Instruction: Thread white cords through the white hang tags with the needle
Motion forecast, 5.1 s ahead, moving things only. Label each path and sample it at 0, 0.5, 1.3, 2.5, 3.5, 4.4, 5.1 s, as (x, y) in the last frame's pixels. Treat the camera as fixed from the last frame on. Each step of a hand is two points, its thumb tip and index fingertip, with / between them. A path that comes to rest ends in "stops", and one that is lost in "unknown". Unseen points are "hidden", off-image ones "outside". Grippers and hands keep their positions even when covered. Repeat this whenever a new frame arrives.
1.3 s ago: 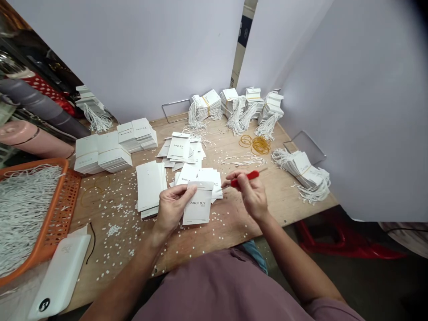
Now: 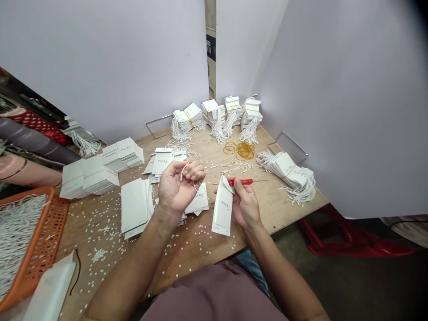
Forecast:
red-handled needle tool: (242, 182) (214, 183) (204, 198) (190, 206) (205, 202) (197, 208) (200, 201)
white printed hang tag with folded backing: (223, 206) (204, 216) (185, 222) (180, 221) (180, 219) (174, 232) (176, 235)
white cord loop: (190, 177) (166, 178) (182, 196) (178, 202) (194, 207) (185, 221) (182, 215)
left hand: (191, 163)/(181, 169) (172, 180)/(169, 185) (178, 199)/(166, 219) (174, 205)/(176, 209) (173, 208)/(176, 214) (168, 230)/(173, 228) (171, 225)/(172, 221)
right hand: (236, 179)/(228, 180) (209, 181)/(204, 184) (195, 201)/(188, 195) (181, 208)/(177, 198) (194, 212)/(183, 210) (183, 219)/(187, 221) (185, 208)/(195, 215)

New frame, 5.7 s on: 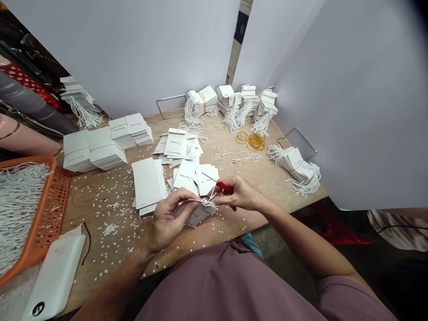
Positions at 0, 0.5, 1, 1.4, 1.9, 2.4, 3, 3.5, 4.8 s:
red-handled needle tool: (225, 187) (222, 192) (228, 180) (231, 148) (225, 161) (216, 166) (215, 170) (207, 173) (209, 171)
white printed hang tag with folded backing: (199, 213) (198, 209) (195, 223) (191, 211) (170, 146) (172, 149) stops
white cord loop: (209, 201) (206, 200) (211, 194) (210, 163) hidden hidden hidden hidden hidden
white folding backing card: (145, 182) (145, 182) (145, 182) (145, 182) (145, 182) (139, 185) (139, 186) (176, 179) (184, 181)
white printed hang tag: hidden hidden hidden (208, 180) (208, 180) (206, 180) (202, 182) (187, 200) (187, 196)
left hand: (195, 204)/(198, 201) (196, 207)/(205, 204) (199, 206)/(198, 201) (191, 186)/(191, 182) (171, 134)/(165, 128) (142, 179)/(137, 164) (146, 184)/(139, 168) (173, 172)/(176, 174) (180, 175)/(182, 171)
right hand: (210, 204)/(210, 201) (205, 211)/(204, 202) (212, 192)/(214, 191) (216, 147)/(219, 149) (211, 170)/(213, 167) (210, 184)/(214, 169) (211, 175)/(211, 176) (189, 185)/(199, 179) (188, 182)/(198, 165)

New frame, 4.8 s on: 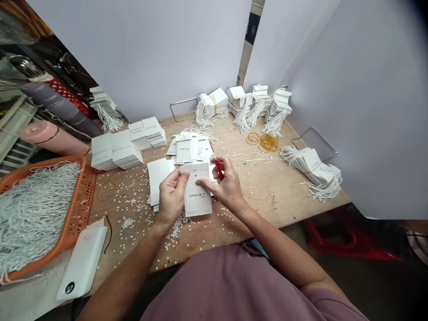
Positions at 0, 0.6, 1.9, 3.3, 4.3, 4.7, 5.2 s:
red-handled needle tool: (219, 170) (219, 180) (304, 178) (257, 167) (237, 186) (251, 182) (246, 176)
white folding backing card: (195, 179) (199, 193) (272, 190) (241, 195) (221, 195) (217, 187) (210, 182)
white printed hang tag: (198, 193) (201, 200) (276, 191) (245, 194) (224, 195) (220, 186) (213, 183)
white cord loop: hidden hidden hidden (218, 166) (223, 173) (227, 177) (229, 177)
left hand: (191, 173)/(194, 170) (203, 182)/(204, 180) (249, 154)/(247, 153) (216, 165)/(216, 169) (221, 179)/(220, 185) (216, 177)/(218, 179) (212, 190)/(221, 178)
right hand: (198, 180)/(209, 164) (203, 181)/(204, 185) (288, 173)/(284, 170) (249, 165)/(243, 166) (232, 180)/(224, 169) (230, 181)/(228, 186) (220, 187)/(221, 171)

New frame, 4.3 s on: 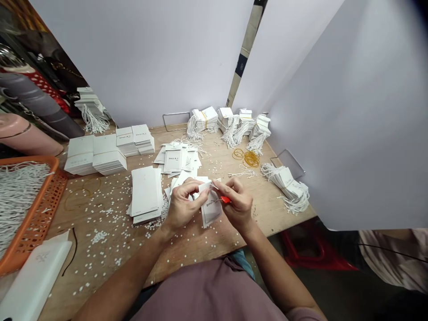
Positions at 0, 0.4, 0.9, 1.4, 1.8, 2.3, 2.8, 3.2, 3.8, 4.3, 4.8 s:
red-handled needle tool: (224, 198) (236, 194) (232, 189) (224, 190) (239, 151) (253, 164) (242, 170) (243, 170) (224, 191) (207, 197) (214, 204)
white folding backing card: (208, 206) (205, 198) (199, 194) (192, 190) (187, 186) (176, 159) (168, 159) stops
white printed hang tag: (211, 207) (208, 198) (201, 195) (195, 192) (190, 189) (176, 161) (168, 160) stops
white cord loop: (211, 185) (215, 189) (217, 190) (210, 195) (213, 156) hidden hidden hidden hidden hidden hidden
white folding backing card: (144, 189) (144, 189) (144, 189) (144, 189) (144, 189) (144, 189) (144, 189) (146, 191) (145, 191) (189, 202) (197, 210)
left hand: (209, 191)/(208, 197) (205, 189)/(206, 190) (200, 201)/(210, 190) (195, 197)/(204, 195) (188, 170)/(191, 171) (188, 155)/(181, 145) (156, 153)/(151, 148) (149, 187)/(145, 175) (143, 207)/(151, 195) (187, 202)/(189, 196) (196, 209)/(197, 208)
right hand: (220, 193)/(213, 182) (218, 193)/(215, 198) (208, 198)/(210, 183) (209, 195)/(211, 197) (225, 149)/(226, 153) (242, 164)/(240, 165) (238, 174)/(241, 176) (238, 176)/(238, 177) (215, 192)/(214, 194) (193, 203)/(193, 195) (207, 201)/(205, 186)

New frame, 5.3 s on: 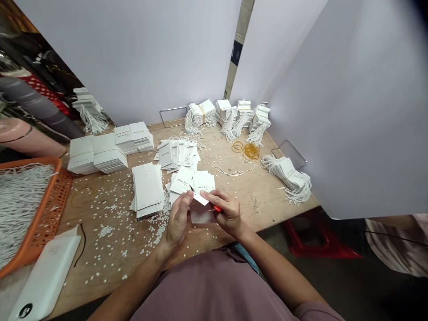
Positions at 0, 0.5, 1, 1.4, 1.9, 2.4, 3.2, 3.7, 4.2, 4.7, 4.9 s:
red-handled needle tool: (217, 208) (223, 198) (218, 207) (216, 210) (196, 166) (215, 159) (206, 190) (223, 181) (236, 200) (254, 197) (259, 195)
white folding backing card: (201, 208) (201, 204) (200, 217) (199, 224) (188, 230) (169, 218) (184, 218) (187, 215) (219, 204) (254, 197) (262, 197)
white folding backing card: hidden (210, 228) (206, 225) (205, 235) (216, 218) stops
white printed hang tag: (182, 180) (182, 180) (182, 180) (182, 180) (182, 182) (192, 186) (187, 219) (191, 217) (214, 208) (238, 204) (246, 204)
right hand: (214, 204)/(201, 194) (210, 196)/(209, 202) (205, 204)/(203, 207) (211, 210)/(202, 206) (186, 182)/(194, 171) (197, 170)/(199, 169) (194, 197)/(189, 195) (215, 177)/(205, 186) (223, 198)/(217, 196) (242, 193)/(237, 188) (249, 190)/(246, 184)

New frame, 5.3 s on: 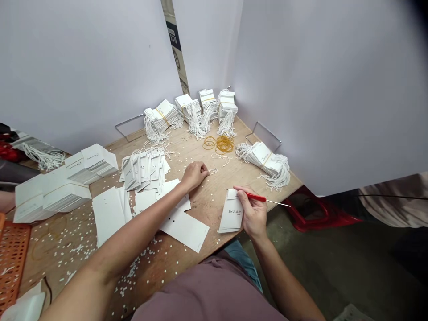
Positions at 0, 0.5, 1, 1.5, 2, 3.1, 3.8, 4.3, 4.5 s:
red-handled needle tool: (253, 196) (246, 193) (244, 178) (248, 178) (212, 169) (211, 185) (186, 207) (191, 203) (194, 194)
white folding backing card: (230, 212) (225, 210) (224, 198) (228, 198) (205, 196) (173, 210) (165, 215) (166, 216) (161, 209)
white printed hang tag: (233, 213) (227, 211) (225, 200) (228, 200) (203, 198) (164, 216) (154, 222) (156, 222) (153, 214)
white cord loop: (212, 170) (208, 166) (211, 167) (209, 166) (189, 178) (177, 184) (169, 192) (170, 191) (165, 192)
left hand: (210, 173)/(208, 174) (204, 167)/(202, 167) (208, 164)/(203, 161) (208, 160)/(208, 164) (193, 182)/(194, 180) (172, 188)/(174, 198) (163, 194)/(161, 209) (164, 195)/(162, 208) (163, 197)/(166, 202)
right hand: (240, 191)/(234, 188) (233, 190)/(228, 187) (236, 176)/(228, 174) (238, 175)/(234, 173) (203, 167)/(203, 170) (204, 183)/(194, 183) (186, 202)/(170, 191) (180, 198)/(173, 192) (172, 200)/(174, 203)

